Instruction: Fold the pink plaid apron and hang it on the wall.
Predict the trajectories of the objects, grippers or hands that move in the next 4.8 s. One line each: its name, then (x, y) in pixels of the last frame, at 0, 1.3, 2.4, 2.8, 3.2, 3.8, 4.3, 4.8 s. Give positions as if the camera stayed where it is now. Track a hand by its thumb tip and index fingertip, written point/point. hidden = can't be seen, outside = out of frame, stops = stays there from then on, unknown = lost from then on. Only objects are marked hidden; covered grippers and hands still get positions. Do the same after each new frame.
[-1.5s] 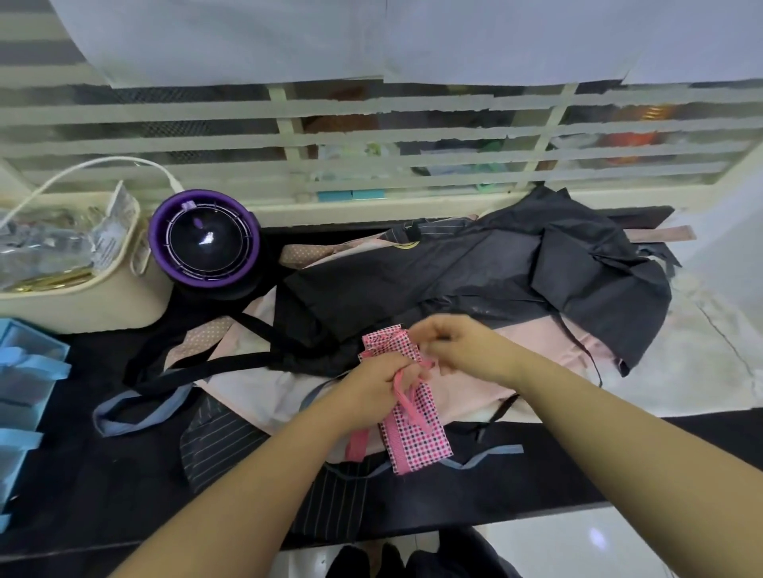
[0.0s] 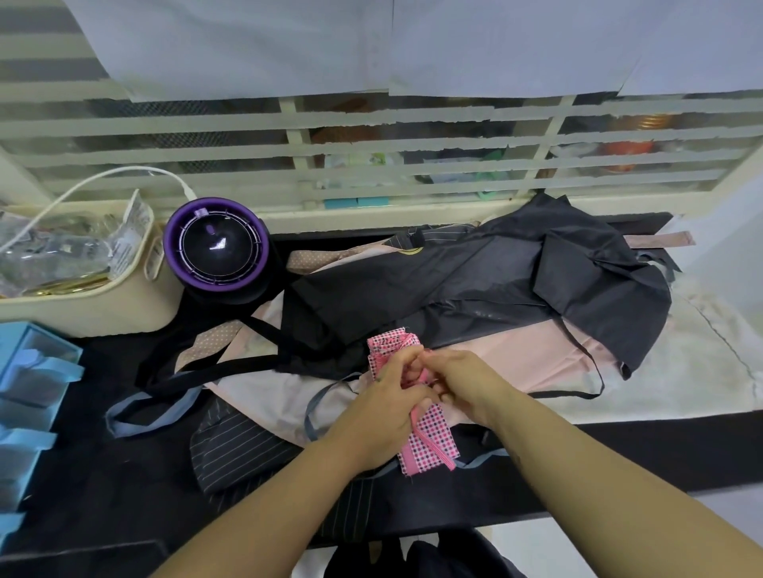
left hand: (430, 401)/(431, 405) (443, 383)/(436, 397) (424, 373)/(420, 388) (421, 364)/(420, 380) (423, 364)/(422, 382) (413, 388)/(423, 368) (409, 389)/(412, 389) (424, 393)/(419, 393)
right hand: (421, 357)/(408, 372) (444, 361)/(458, 385) (426, 324)/(408, 338) (419, 392)/(421, 377) (417, 391)/(437, 376) (424, 382)/(419, 378) (425, 394)/(415, 401) (420, 392)/(412, 399)

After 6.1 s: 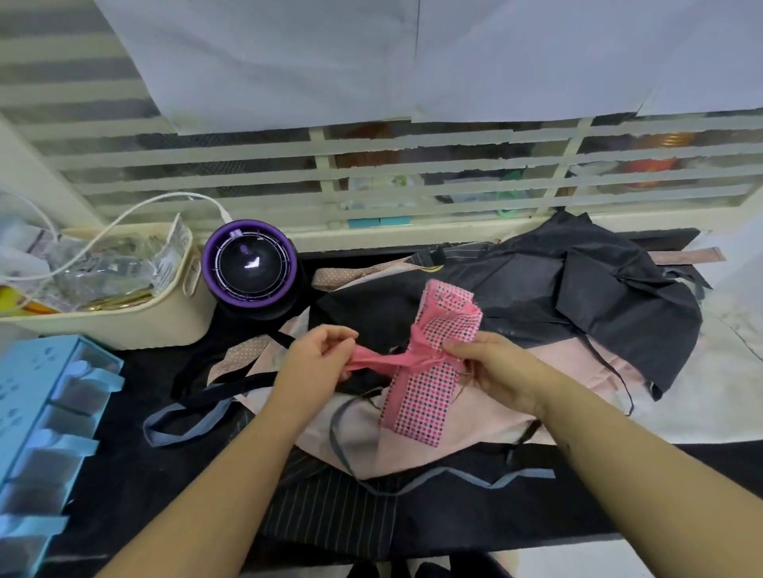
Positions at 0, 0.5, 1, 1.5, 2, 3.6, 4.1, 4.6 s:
pink plaid apron: (430, 364) (431, 74) outside outside hidden hidden hidden hidden
left hand: (352, 338)/(360, 335) (202, 30)/(195, 1) outside unknown
right hand: (442, 349)/(428, 348) (460, 125)/(430, 110) outside outside unknown

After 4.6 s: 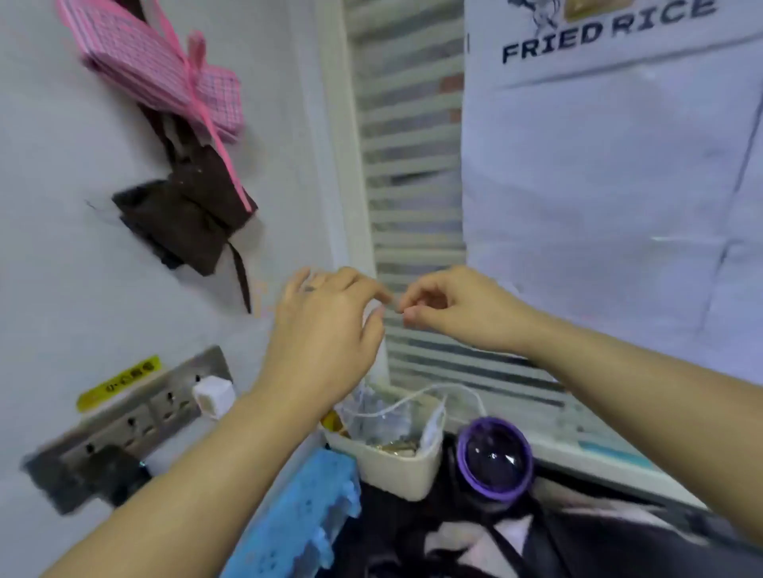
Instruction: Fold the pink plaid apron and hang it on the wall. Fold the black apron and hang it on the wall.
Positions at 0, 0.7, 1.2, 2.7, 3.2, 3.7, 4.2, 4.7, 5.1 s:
black apron with gold cooking print: (620, 551) (620, 551) outside hidden outside outside outside outside hidden
left hand: (378, 310)/(387, 304) outside outside/(670, 572) outside outside (703, 276)/(741, 283) (692, 185)/(746, 190) (584, 258)/(613, 261) (646, 508)/(669, 512)
right hand: (404, 315)/(395, 317) outside outside outside outside outside outside outside outside

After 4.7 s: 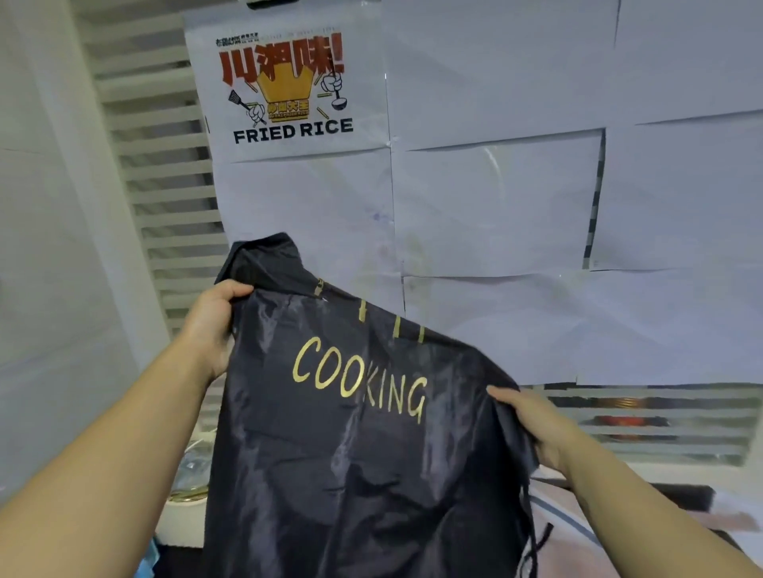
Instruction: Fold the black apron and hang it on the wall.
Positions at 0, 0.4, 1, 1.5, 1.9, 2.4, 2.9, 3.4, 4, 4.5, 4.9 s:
black apron with gold cooking print: (364, 435) (494, 511) (479, 466) (489, 466) (490, 480) (488, 478) (466, 427) (436, 414) (450, 446) (486, 446) (497, 413)
left hand: (254, 289)/(271, 290) (338, 470)/(353, 468) (323, 350)/(321, 376) (308, 359)/(309, 370) (312, 398)/(323, 390) (302, 359)/(303, 370) (265, 287)/(264, 291) (263, 279)/(265, 298) (325, 374)/(311, 380) (350, 384)/(340, 405) (322, 332)/(325, 342)
right hand: (482, 391)/(475, 402) (623, 385)/(619, 377) (651, 364)/(643, 339) (684, 350)/(671, 345) (691, 361)/(671, 348) (717, 372)/(691, 353) (633, 304)/(657, 335) (636, 302)/(643, 319) (658, 332)/(655, 343) (661, 297)/(658, 305) (638, 278)/(641, 269)

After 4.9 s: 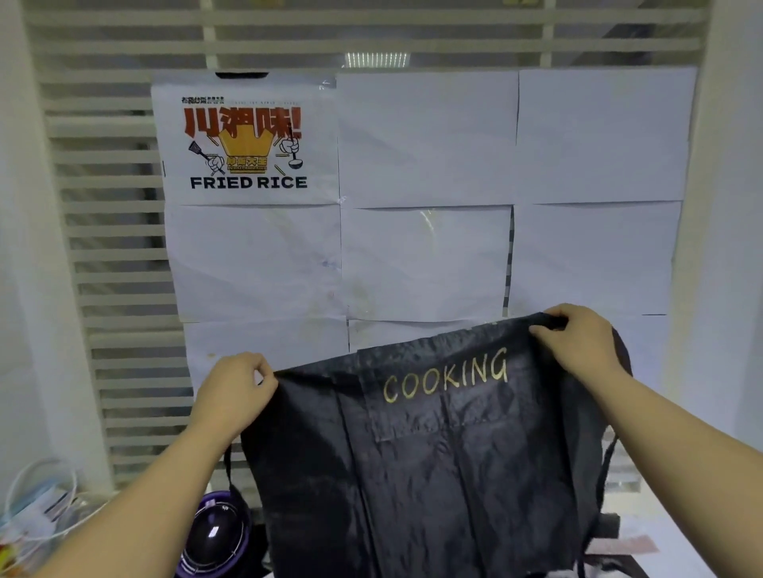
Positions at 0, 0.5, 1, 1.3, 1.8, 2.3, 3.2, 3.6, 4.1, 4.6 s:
black apron with gold cooking print: (429, 447) (498, 471) (518, 473) (488, 454) (404, 458) (413, 436) outside outside outside outside
left hand: (266, 373)/(269, 383) (408, 461)/(392, 405) (479, 473)/(447, 396) (369, 432)/(382, 401) (279, 355)/(290, 351) (281, 341)/(293, 329) outside outside outside outside/(253, 573)
right hand: (539, 326)/(541, 318) (484, 321)/(486, 322) (473, 317)/(472, 318) (501, 293)/(500, 296) (536, 359)/(534, 359) (573, 353)/(558, 344) outside outside outside (418, 508)/(422, 482)

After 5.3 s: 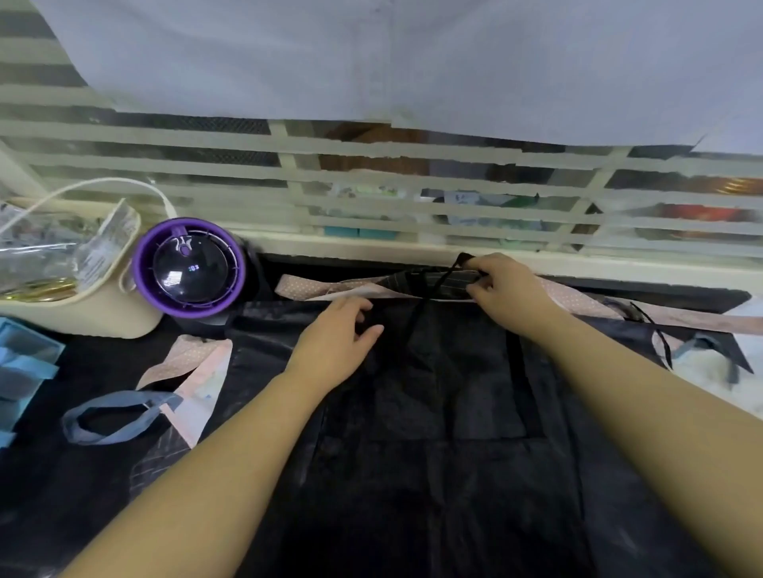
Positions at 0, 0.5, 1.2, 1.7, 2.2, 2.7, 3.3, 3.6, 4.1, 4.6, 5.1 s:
black apron with gold cooking print: (435, 453) (442, 499) (442, 493) (437, 448) (436, 445) (440, 442) (439, 462) (439, 462) (439, 462) (421, 459) (434, 489)
left hand: (380, 323)/(372, 301) (355, 433)/(326, 417) (350, 376)/(341, 384) (368, 314)/(357, 306) (368, 321)/(361, 315) (351, 264)/(355, 270) (433, 416)/(436, 376) (436, 465)/(438, 405) (458, 565)/(448, 504) outside/(465, 490) outside/(463, 485)
right hand: (470, 281)/(461, 261) (509, 436)/(539, 431) (535, 391)/(567, 413) (528, 351)/(537, 355) (503, 298)/(510, 286) (527, 237)/(530, 238) (441, 430)/(437, 377) (461, 414)/(466, 369) (495, 532)/(491, 473) outside outside

